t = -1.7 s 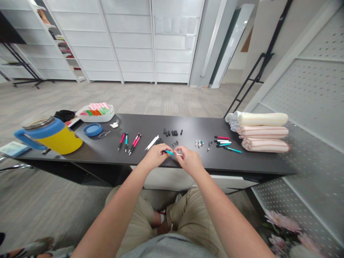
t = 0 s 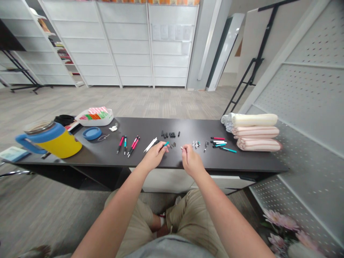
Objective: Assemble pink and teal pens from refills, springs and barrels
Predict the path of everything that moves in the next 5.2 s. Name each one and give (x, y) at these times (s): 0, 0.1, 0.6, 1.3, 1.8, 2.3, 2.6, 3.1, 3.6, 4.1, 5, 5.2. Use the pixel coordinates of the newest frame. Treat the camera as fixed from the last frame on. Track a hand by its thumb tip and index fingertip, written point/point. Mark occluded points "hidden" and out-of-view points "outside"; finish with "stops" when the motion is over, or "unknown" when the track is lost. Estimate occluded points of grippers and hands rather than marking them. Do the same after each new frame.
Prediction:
teal pen barrel with black grip: (166, 145) (168, 146) (171, 150) (169, 150) (167, 145) (170, 148) (170, 149) (170, 149) (170, 148) (166, 146) stops
small white and silver pen clicker: (183, 148) (181, 147) (177, 150) hidden hidden hidden (176, 146) (175, 145) (174, 144) hidden hidden hidden
left hand: (166, 147)/(169, 148) (168, 149)/(171, 148) (170, 153)/(174, 150) (170, 153)/(173, 152) (167, 149)/(170, 149) (170, 152)/(172, 151) (170, 153)/(173, 151) (170, 153)/(173, 152) (169, 152)/(172, 150) (168, 149)/(169, 148) stops
right hand: (183, 150)/(181, 150) (182, 150)/(180, 150) (180, 151)/(178, 151) (177, 150)/(173, 151) (172, 148)/(173, 147) (174, 147)/(174, 148) (175, 147)/(174, 150) (175, 147)/(174, 149) (173, 147)/(173, 147) (201, 142)/(203, 143) (199, 142)/(199, 143) (201, 139)/(201, 140)

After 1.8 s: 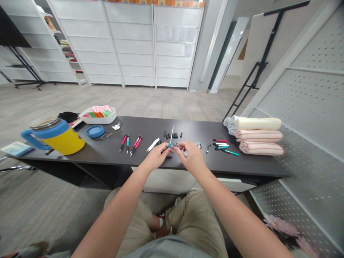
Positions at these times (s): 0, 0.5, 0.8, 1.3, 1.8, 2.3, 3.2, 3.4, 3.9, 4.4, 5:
teal pen barrel with black grip: (170, 145) (173, 149) (173, 149) (173, 150) (173, 148) (169, 146) (168, 146) (168, 146) (165, 147) (162, 141) (165, 141)
white pen refill: (172, 134) hidden hidden hidden hidden (171, 140) (170, 140) (169, 139) (158, 137) (153, 133) (156, 137)
silver pen tip: hidden hidden hidden hidden hidden hidden (201, 143) (202, 139) (174, 149) (173, 146) (174, 144)
left hand: (170, 150)/(173, 150) (173, 153)/(175, 151) (173, 153)/(175, 151) (173, 154)/(176, 152) (172, 152)/(175, 151) (171, 150)/(172, 148) (170, 149)/(171, 148) (169, 149)/(170, 146) (165, 143)/(165, 141) (158, 134)/(160, 134) (161, 135)/(166, 136)
right hand: (176, 149)/(176, 147) (177, 148)/(177, 149) (178, 147)/(177, 150) (178, 148)/(177, 149) (177, 148)/(176, 147) (204, 144)/(206, 145) (202, 144)/(202, 145) (203, 140)/(203, 141) (174, 150)/(174, 150) (173, 147)/(173, 146) (175, 146)/(175, 145)

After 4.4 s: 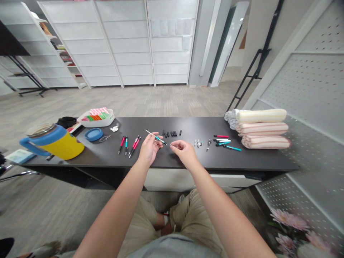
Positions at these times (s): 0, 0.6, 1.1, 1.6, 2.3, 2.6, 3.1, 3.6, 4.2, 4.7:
teal pen barrel with black grip: (160, 140) (163, 141) (163, 141) (162, 141) (162, 141) (162, 142) (161, 142) (161, 141) (161, 141) (153, 144)
silver pen tip: (171, 145) (173, 143) (172, 144) (171, 145) (170, 145) (171, 146) (169, 145) (170, 146) (168, 145) (158, 149)
left hand: (155, 134)/(157, 134) (157, 135)/(163, 135) (158, 135)/(164, 136) (158, 135)/(163, 136) (158, 135)/(163, 136) (158, 135)/(163, 136) (157, 135)/(163, 137) (157, 135)/(163, 137) (157, 134)/(162, 135) (151, 135)/(153, 133)
right hand: (171, 147)/(171, 145) (173, 146)/(174, 144) (173, 146)/(174, 144) (172, 146)/(172, 145) (172, 145)/(171, 152) (172, 145)/(171, 152) (171, 146)/(171, 151) (172, 146)/(171, 152) (170, 146)/(169, 152) (166, 149)/(161, 143)

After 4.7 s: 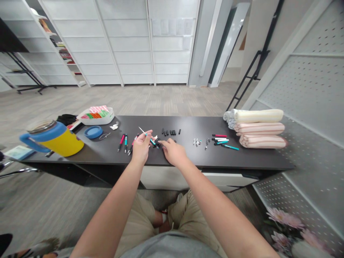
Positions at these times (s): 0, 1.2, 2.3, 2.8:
teal pen barrel with black grip: (152, 142) (152, 143) (159, 144) (160, 146)
white pen refill: (143, 132) (153, 132) (167, 140) (168, 142)
small pen spring: hidden (163, 147) (174, 137) (173, 140)
left hand: (150, 133)/(152, 131) (152, 135)/(157, 137) (164, 144)/(166, 141) (166, 146)/(167, 143)
right hand: (165, 147)/(160, 142) (165, 147)/(164, 147) (176, 138)/(176, 137) (175, 138)/(174, 139)

